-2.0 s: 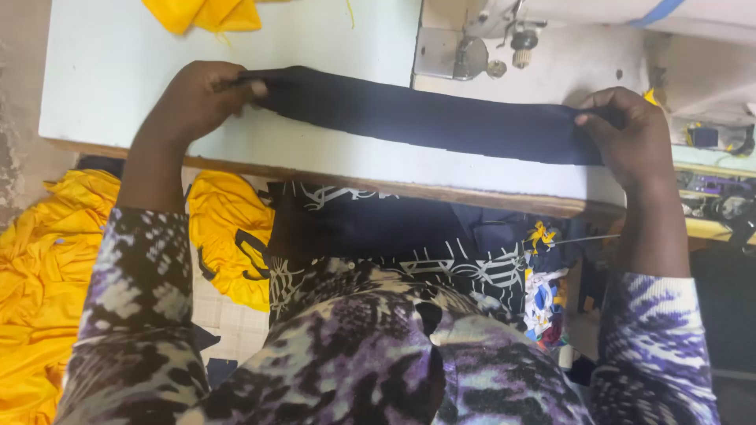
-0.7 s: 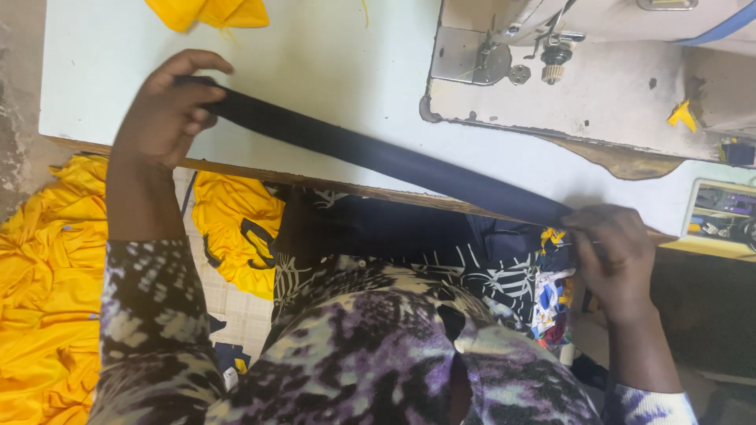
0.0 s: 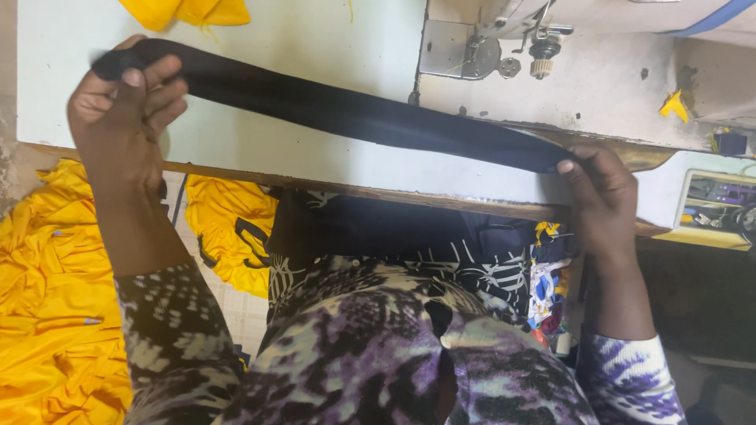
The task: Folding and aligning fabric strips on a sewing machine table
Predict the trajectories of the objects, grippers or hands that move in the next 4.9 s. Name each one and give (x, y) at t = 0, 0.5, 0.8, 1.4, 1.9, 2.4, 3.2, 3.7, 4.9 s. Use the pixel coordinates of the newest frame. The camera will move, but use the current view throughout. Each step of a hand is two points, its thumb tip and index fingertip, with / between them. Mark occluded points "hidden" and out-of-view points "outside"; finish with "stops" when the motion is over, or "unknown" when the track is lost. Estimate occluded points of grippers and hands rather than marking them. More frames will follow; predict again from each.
navy fabric strip: (343, 111) (317, 116) (341, 140) (425, 149) (417, 170) (420, 173) (410, 170) (408, 172) (424, 161)
left hand: (140, 63)/(141, 39) (95, 57)/(113, 74) (476, 122)/(480, 112) (481, 76)/(480, 90) (472, 81)/(454, 82) (470, 80)/(467, 65) (430, 77)/(453, 49) (462, 85)/(449, 71) (447, 87)/(461, 28)
right hand: (564, 164)/(567, 156) (539, 134)/(543, 136) (493, 118)/(508, 102) (468, 127)/(453, 111) (462, 139)/(477, 132) (467, 153)/(469, 125) (468, 152)/(466, 109) (461, 157)/(469, 110) (485, 113)/(477, 120)

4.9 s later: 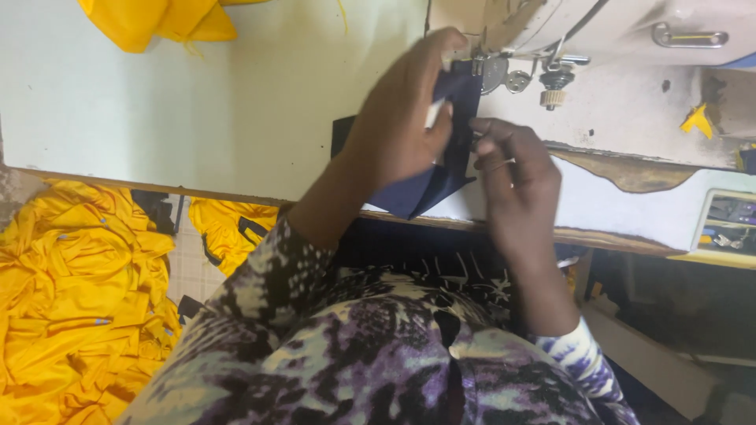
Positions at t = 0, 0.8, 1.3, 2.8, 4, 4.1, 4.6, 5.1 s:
navy fabric strip: (419, 189) (422, 185) (417, 183) (430, 172) (398, 138) (350, 57) (346, 71) (369, 35)
left hand: (445, 106)/(459, 46) (470, 128)/(467, 119) (452, 117)/(463, 96) (453, 69)/(458, 56) (450, 102)/(459, 82) (460, 66)/(461, 75) (460, 82)/(452, 74) (469, 82)/(455, 62)
right hand: (486, 142)/(477, 146) (503, 126)/(500, 109) (496, 118)/(503, 116) (484, 73)/(496, 82) (483, 96)/(474, 88) (483, 97)/(473, 89) (479, 85)/(489, 89) (479, 91)/(497, 99)

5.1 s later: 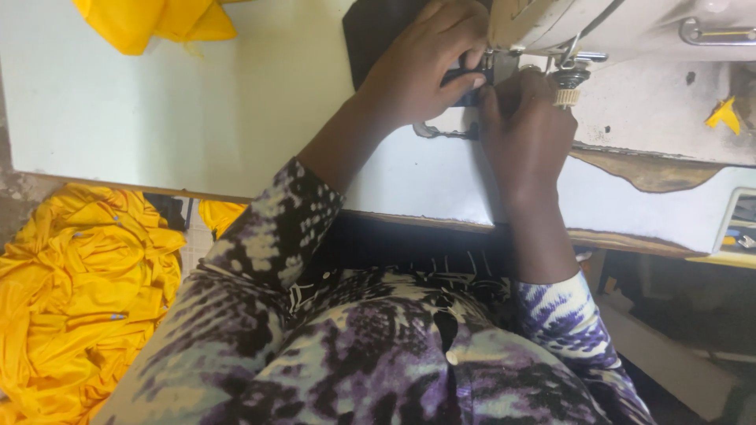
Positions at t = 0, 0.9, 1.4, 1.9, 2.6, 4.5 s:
navy fabric strip: (372, 35) (361, 31) (346, 33) (355, 73) (363, 84) (437, 136)
left hand: (477, 82)/(462, 62) (477, 73)/(467, 62) (475, 50)/(469, 38) (467, 107)/(483, 72) (485, 151)/(436, 150) (479, 83)/(478, 47)
right hand: (488, 90)/(507, 99) (493, 120)/(486, 77) (533, 126)/(536, 97) (572, 148)/(566, 124) (576, 142)/(572, 124) unknown

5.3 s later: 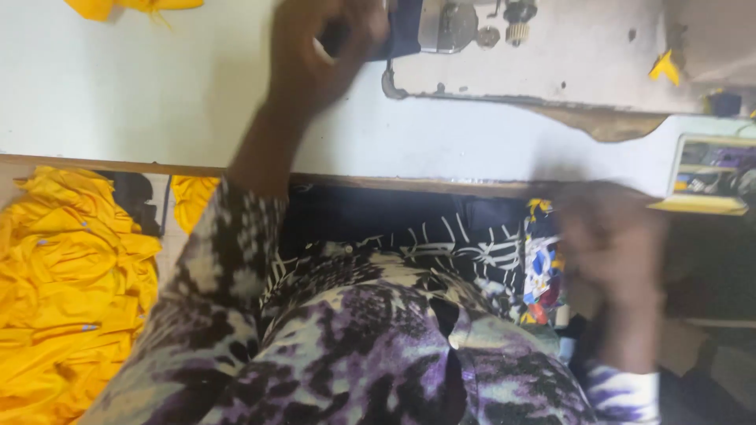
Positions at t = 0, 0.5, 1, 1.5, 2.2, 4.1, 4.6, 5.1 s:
navy fabric strip: (396, 29) (342, 27) stops
navy fabric strip: hidden (479, 209) (462, 215) (476, 279) (415, 223) (369, 173) (414, 106) (328, 103)
left hand: (379, 17)/(369, 28) (431, 222)/(431, 201) (437, 224)/(442, 220) (405, 323)/(429, 300) (301, 207)/(313, 200) (233, 167)/(246, 159) (188, 98)/(189, 95) (74, 48)/(84, 40)
right hand: (571, 220)/(566, 199) (533, 198)/(538, 203) (470, 243)/(482, 216) (520, 229)/(506, 223) (533, 238)/(545, 232) unknown

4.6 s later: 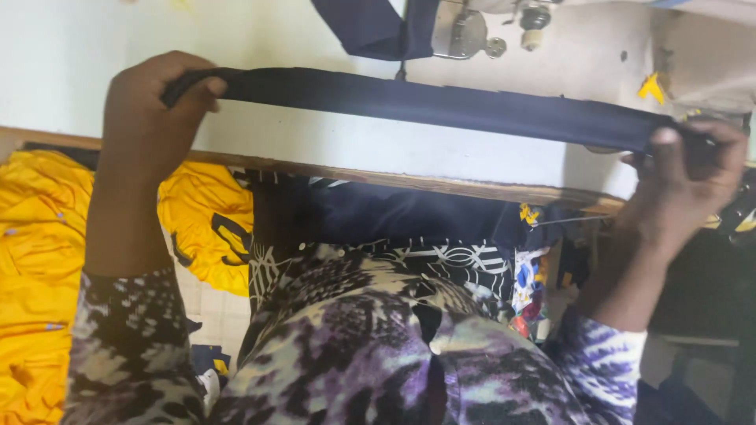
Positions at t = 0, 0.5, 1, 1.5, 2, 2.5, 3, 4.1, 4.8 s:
navy fabric strip: (437, 106) (357, 98) (391, 134) (388, 129) (433, 156) (417, 162) (411, 167) (455, 153) (433, 154)
left hand: (222, 84)/(221, 82) (115, 28)/(123, 23) (499, 154)/(537, 129) (528, 141)/(519, 123) (500, 102)/(503, 98) (461, 55)/(467, 47) (438, 83)/(449, 59) (451, 89)/(484, 36) (475, 97)/(475, 91)
right hand: (660, 137)/(698, 131) (567, 147)/(622, 137) (542, 138)/(605, 108) (618, 154)/(610, 66) (523, 131)/(502, 87) (476, 135)/(488, 134) (470, 140)/(469, 105) (467, 91)/(474, 88) (506, 93)/(506, 81)

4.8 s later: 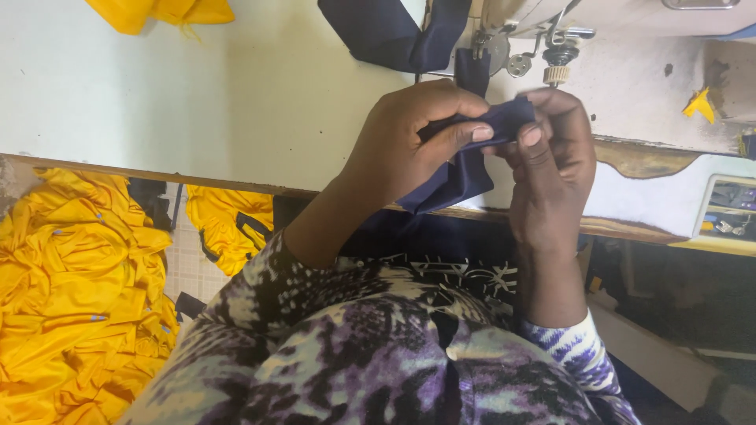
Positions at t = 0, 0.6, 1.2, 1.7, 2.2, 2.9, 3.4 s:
navy fabric strip: (443, 189) (430, 184) (432, 178) (422, 159) (391, 147) (458, 64) (456, 49)
left hand: (489, 131)/(490, 123) (464, 114)/(470, 105) (445, 58)/(446, 56) (452, 120)/(463, 85) (458, 98)/(462, 81) (474, 81)/(467, 56) (472, 65)/(466, 37)
right hand: (524, 128)/(527, 108) (520, 117)/(512, 121) (483, 71)/(499, 78) (495, 75)/(501, 76) (488, 86)/(497, 88) (484, 106)/(477, 88) (485, 118)/(477, 72)

